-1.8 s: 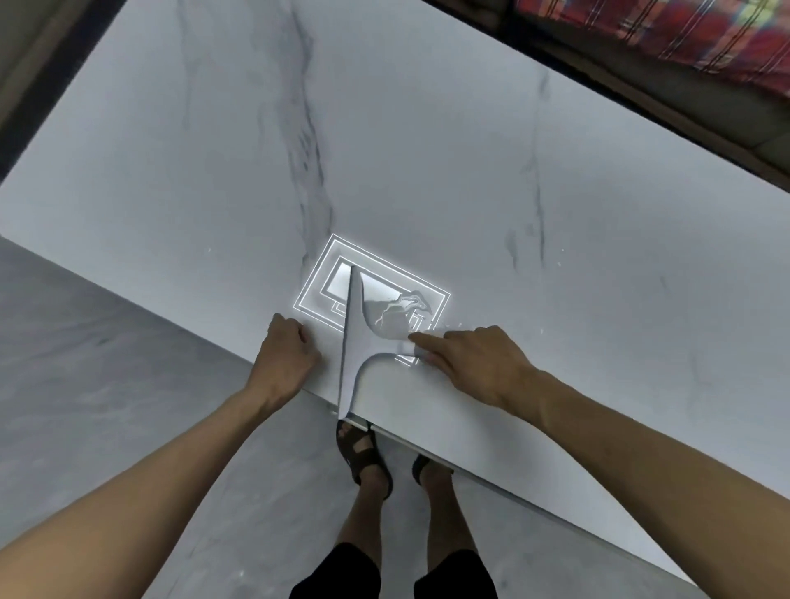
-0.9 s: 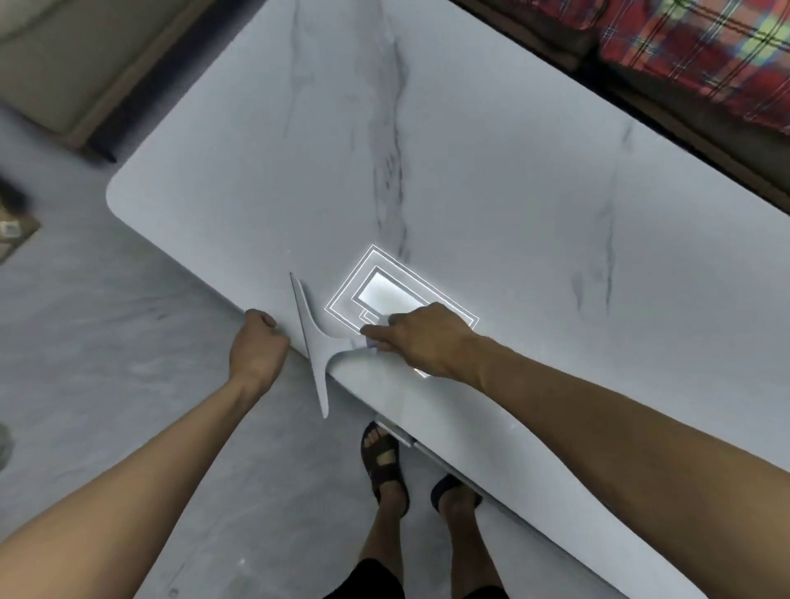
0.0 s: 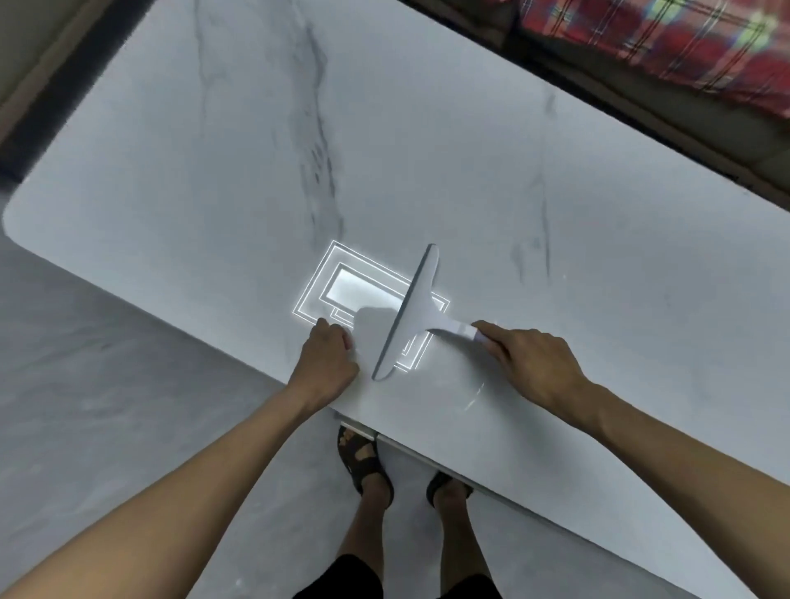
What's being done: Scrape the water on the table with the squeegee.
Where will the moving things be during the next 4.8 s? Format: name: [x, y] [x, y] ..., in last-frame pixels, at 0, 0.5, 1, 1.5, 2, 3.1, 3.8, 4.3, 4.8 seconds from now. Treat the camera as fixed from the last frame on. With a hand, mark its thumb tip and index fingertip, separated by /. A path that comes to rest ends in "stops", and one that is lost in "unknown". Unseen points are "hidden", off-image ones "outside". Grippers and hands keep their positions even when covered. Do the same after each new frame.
white squeegee with grey handle: [428, 319] [585, 390] [434, 455] [589, 460] [513, 480] [709, 186] [705, 264] [742, 175] [751, 177]
left hand: [344, 365]/[343, 355] [400, 392]/[396, 382] [378, 396]/[378, 391] [415, 417]/[414, 405] [417, 414]/[409, 397] [523, 298]/[511, 306] [532, 288]/[527, 289] stops
right hand: [485, 335]/[477, 335] [650, 422]/[628, 412] [494, 461]/[462, 433] [660, 477]/[626, 448] [562, 466]/[532, 450] [724, 212]/[710, 193] [748, 307]/[732, 276] [744, 211]/[735, 210] [762, 203]/[751, 205]

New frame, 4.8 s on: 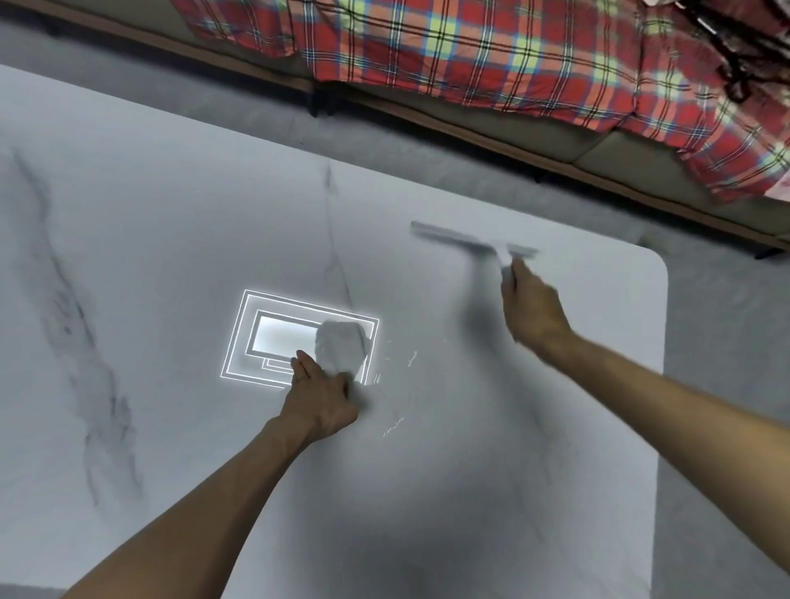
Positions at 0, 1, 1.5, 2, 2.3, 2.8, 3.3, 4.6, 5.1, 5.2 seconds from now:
white squeegee with grey handle: [499, 246] [518, 398] [536, 251] [487, 449] [478, 360] [442, 500] [481, 568] outside outside outside
left hand: [337, 394]/[342, 386] [363, 498]/[354, 471] [372, 477]/[348, 450] [356, 510]/[345, 502] [326, 567]/[312, 555] [306, 595]/[307, 574] outside/[299, 579] outside/[381, 586] outside/[387, 583] outside/[389, 584]
right hand: [509, 276]/[510, 269] [576, 441]/[555, 402] [542, 278]/[535, 269] [514, 498]/[506, 450] [481, 396]/[478, 360] [495, 543]/[472, 503] outside/[516, 571] outside outside/[579, 578] outside/[603, 568]

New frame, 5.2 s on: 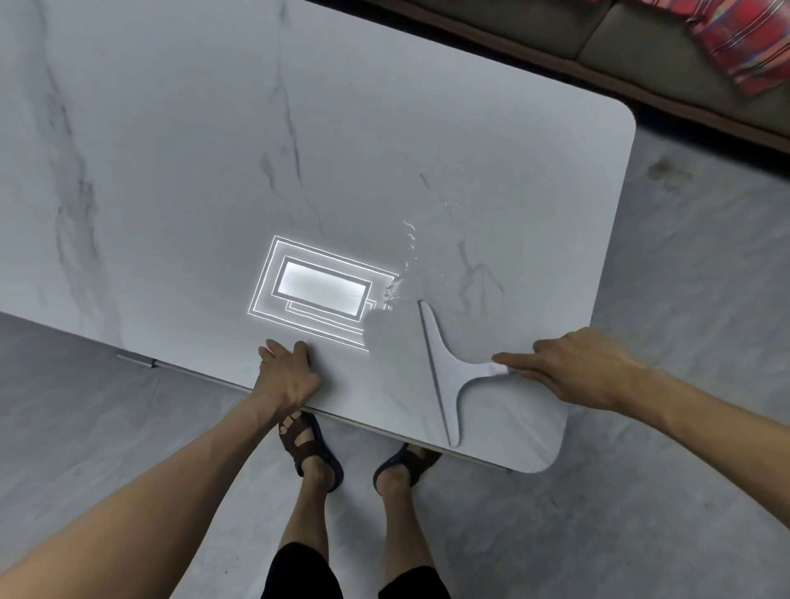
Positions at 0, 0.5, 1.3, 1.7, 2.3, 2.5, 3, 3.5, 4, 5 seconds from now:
white squeegee with grey handle: [463, 372] [311, 417] [495, 311] [536, 154] [502, 78] [472, 150] [441, 149] [500, 243] [545, 99] [579, 184]
left hand: [295, 381]/[297, 365] [258, 357]/[263, 349] [334, 347]/[335, 336] [365, 279]/[356, 281] [364, 256]/[361, 244] [360, 255]/[361, 243] [357, 259]/[349, 242] [377, 267]/[374, 254] [415, 255]/[403, 235] [414, 253]/[405, 239]
right hand: [516, 369]/[487, 349] [362, 395]/[335, 388] [557, 327]/[538, 305] [554, 175]/[543, 172] [511, 108]/[511, 108] [496, 190]/[495, 169] [465, 186]/[461, 160] [558, 266]/[539, 242] [553, 129]/[553, 117] [579, 218]/[588, 200]

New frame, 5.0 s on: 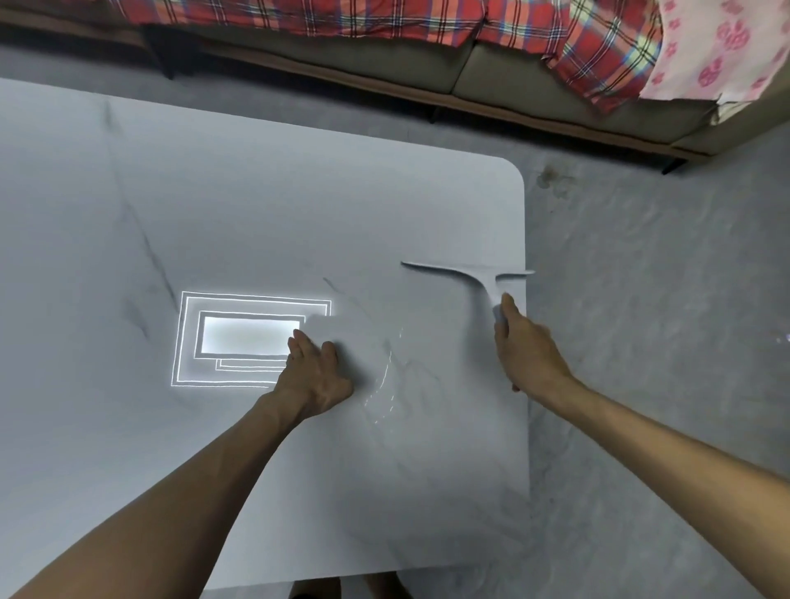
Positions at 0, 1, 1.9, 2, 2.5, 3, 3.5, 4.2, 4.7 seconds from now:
white squeegee with grey handle: [489, 279] [481, 308] [492, 412] [497, 363] [390, 348] [487, 449] outside [473, 532] outside
left hand: [339, 376]/[325, 355] [329, 390]/[319, 368] [351, 553]/[338, 526] [349, 550]/[340, 527] [353, 552]/[337, 524] [352, 556]/[345, 544] outside/[299, 595] [359, 579]/[345, 566] [299, 598]/[291, 593]
right hand: [497, 319]/[500, 291] [489, 337]/[487, 314] [520, 435]/[496, 396] [513, 388]/[490, 368] [425, 387]/[408, 349] [545, 473]/[518, 440] [442, 585]/[405, 557] [533, 523]/[498, 497] [434, 582]/[399, 564]

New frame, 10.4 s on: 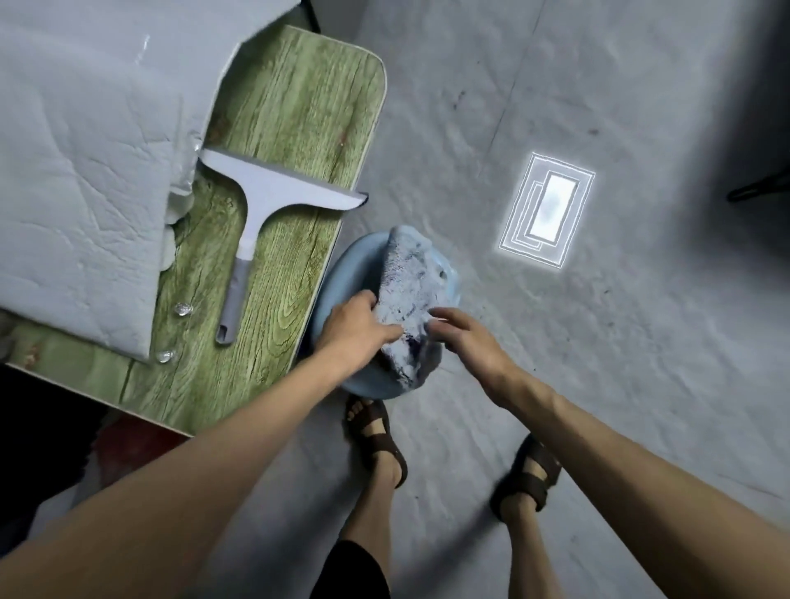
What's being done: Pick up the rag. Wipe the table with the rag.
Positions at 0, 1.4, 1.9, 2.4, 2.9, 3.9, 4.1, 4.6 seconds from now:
grey-blue rag: [411, 303] outside outside outside outside outside outside outside

